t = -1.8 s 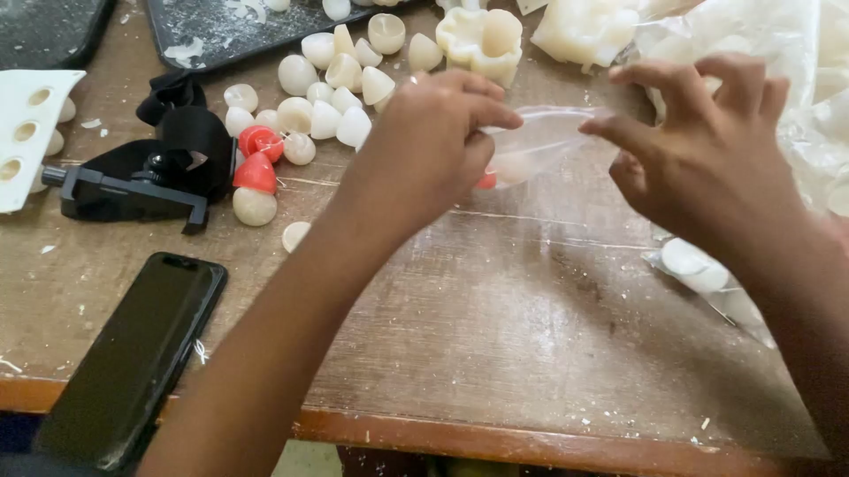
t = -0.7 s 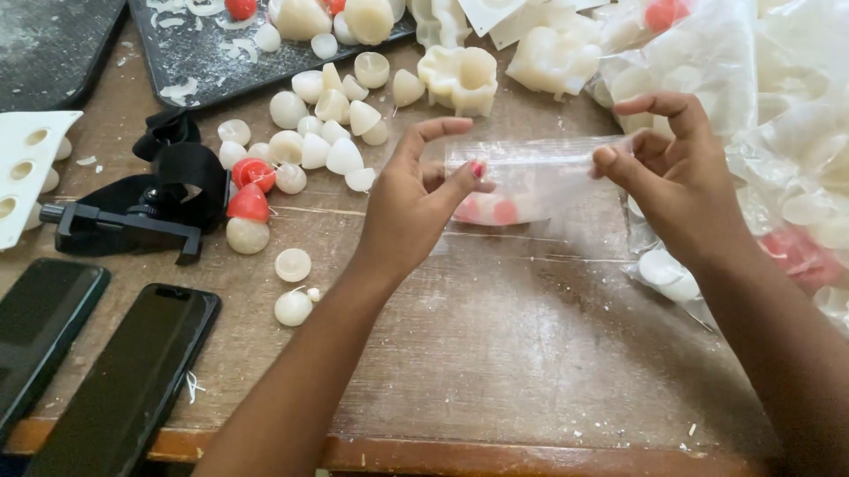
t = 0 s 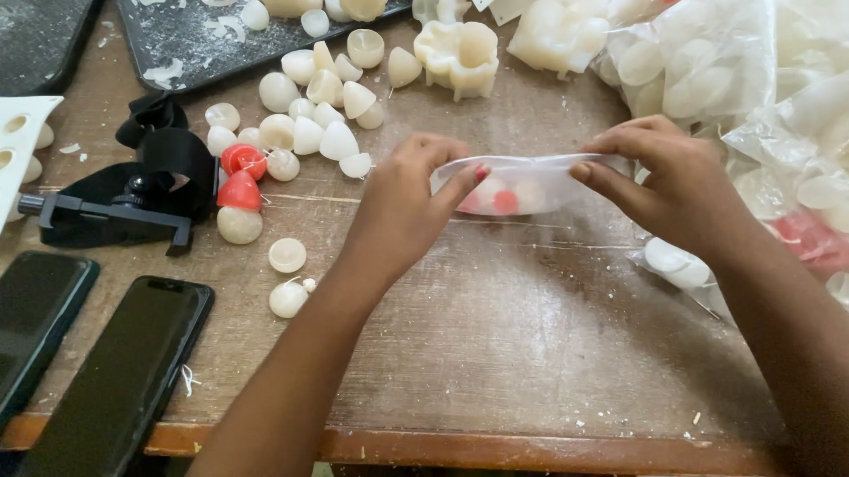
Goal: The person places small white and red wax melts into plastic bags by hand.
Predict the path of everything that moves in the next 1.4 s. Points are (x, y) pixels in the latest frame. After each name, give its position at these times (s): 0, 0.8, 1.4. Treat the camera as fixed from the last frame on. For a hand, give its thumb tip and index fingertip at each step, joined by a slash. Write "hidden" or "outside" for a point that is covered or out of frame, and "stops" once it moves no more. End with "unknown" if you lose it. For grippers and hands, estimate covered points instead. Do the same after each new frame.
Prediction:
clear zip bag of red and white wax melts: (520, 186) (523, 205) (520, 215)
left hand: (483, 174)/(471, 164) (509, 220)/(511, 185) (494, 222)/(506, 213)
right hand: (579, 176)/(581, 159) (533, 217)/(528, 189) (548, 219)/(527, 215)

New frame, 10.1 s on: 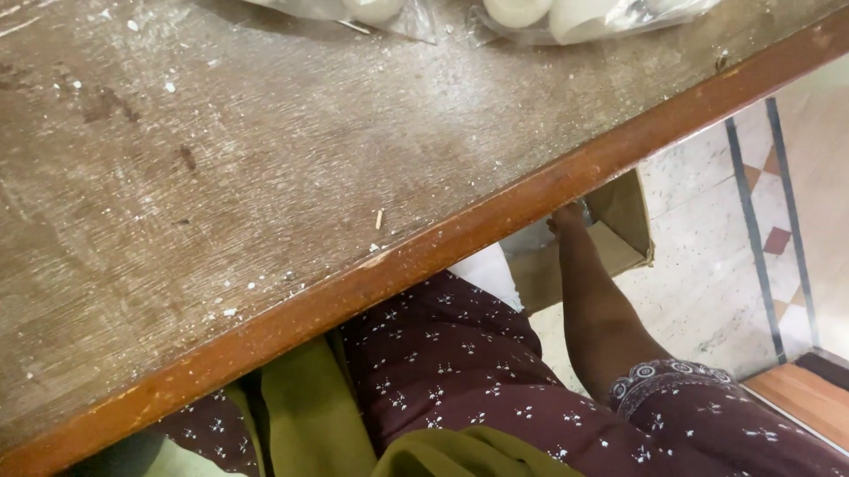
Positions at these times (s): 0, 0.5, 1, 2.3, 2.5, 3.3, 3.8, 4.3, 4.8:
clear zip bag: hidden hidden (725, 273) outside outside outside outside outside outside
right hand: (552, 190)/(556, 191) (596, 197)/(598, 183) outside outside outside outside (53, 80)/outside unknown

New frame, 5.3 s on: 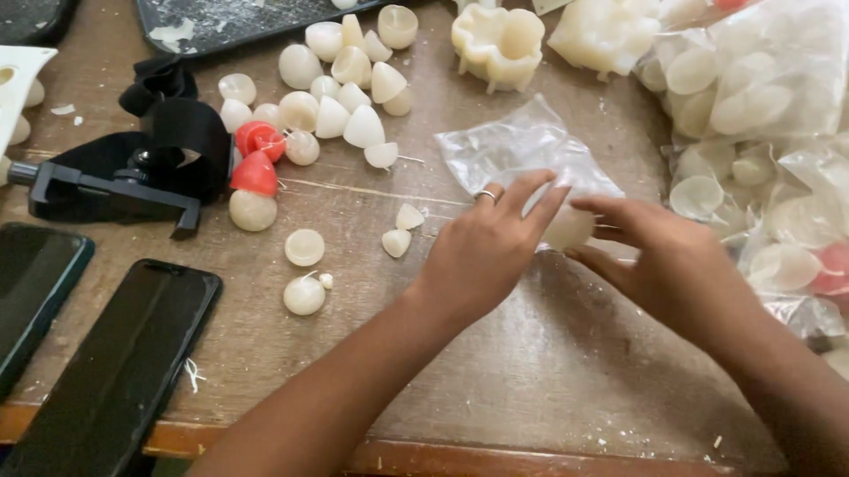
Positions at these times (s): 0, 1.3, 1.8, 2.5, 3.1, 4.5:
clear zip bag: (528, 166) (495, 159) (500, 159) (496, 162) (491, 172) (494, 150)
cream cone wax melt: (568, 228) (503, 167) (491, 143) (480, 140) stops
left hand: (519, 225)/(558, 179) (510, 233)/(566, 183) (523, 236)/(579, 191) (517, 243)/(573, 204) (498, 251)/(532, 221) (515, 221)/(557, 163)
right hand: (582, 263)/(582, 206) (539, 236)/(498, 198) (536, 236)/(499, 197) (547, 253)/(514, 227) (415, 88)/(412, 53) (537, 233)/(534, 197)

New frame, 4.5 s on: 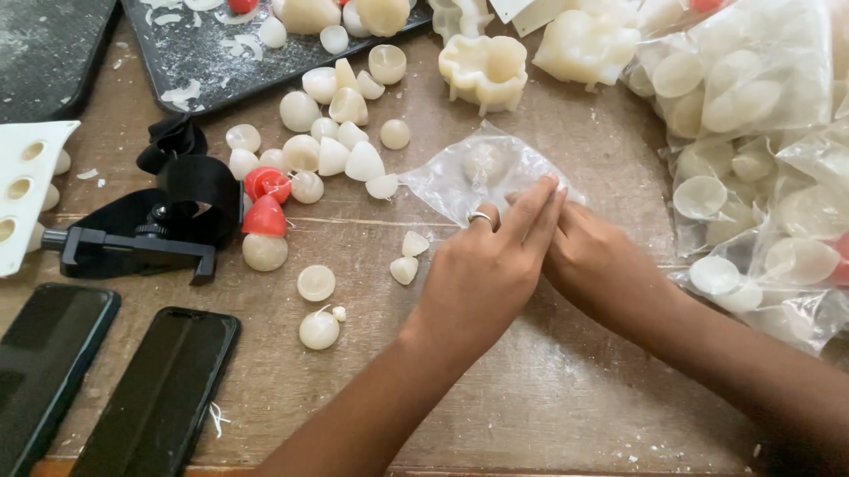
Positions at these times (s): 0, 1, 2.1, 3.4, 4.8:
clear zip bag: (488, 175) (486, 181) (487, 195) (488, 184) (491, 194)
white cone wax melt: (363, 162) (363, 162) (363, 162) (592, 170) hidden
left hand: (515, 241)/(549, 183) (517, 246)/(557, 200) (520, 260)/(555, 214) (492, 222)/(524, 176) (526, 266)/(566, 217)
right hand: (541, 250)/(535, 215) (527, 244)/(506, 215) (586, 269)/(554, 261) (643, 160)/(601, 118) (539, 249)/(517, 204)

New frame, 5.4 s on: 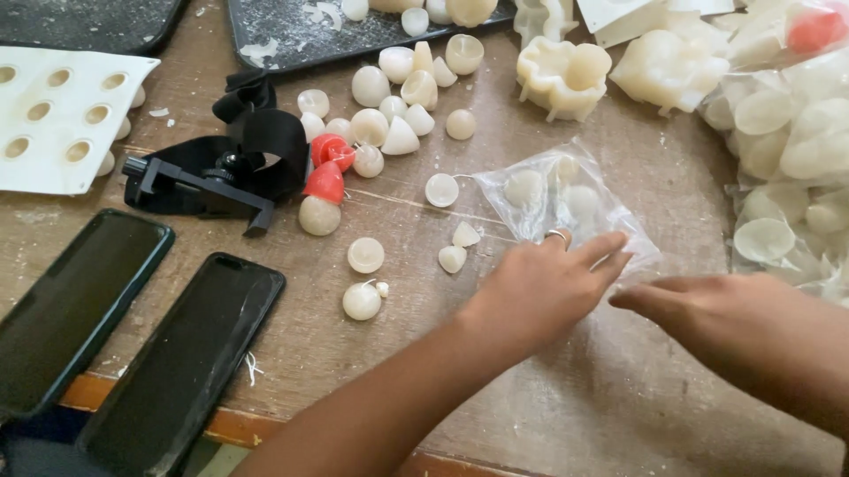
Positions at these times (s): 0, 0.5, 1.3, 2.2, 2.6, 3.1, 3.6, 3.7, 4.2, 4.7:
clear zip bag: (564, 205) (535, 196) (559, 201) (557, 189) (564, 209) (563, 206) (650, 252) (647, 261) (671, 228) (648, 199)
white cone wax melt: (401, 138) (401, 138) (693, 203) (553, 195) (584, 229) (584, 217) hidden hidden hidden hidden
left hand: (572, 284)/(619, 245) (565, 290)/(575, 279) (555, 257)/(597, 214) (560, 270)/(604, 218) (547, 238)/(594, 206) (538, 246)/(587, 222) (615, 226)/(574, 189) (624, 214)/(603, 150) (630, 174)/(617, 153) (614, 187)/(604, 149)
right hand: (666, 318)/(618, 286) (403, 156)/(392, 104) (725, 215)/(689, 172) (576, 260)/(567, 236) (668, 249)/(620, 230) (671, 243)/(634, 218) (774, 195)/(801, 168) (777, 184)/(800, 141) (814, 150)/(813, 141) (739, 191)/(741, 180)

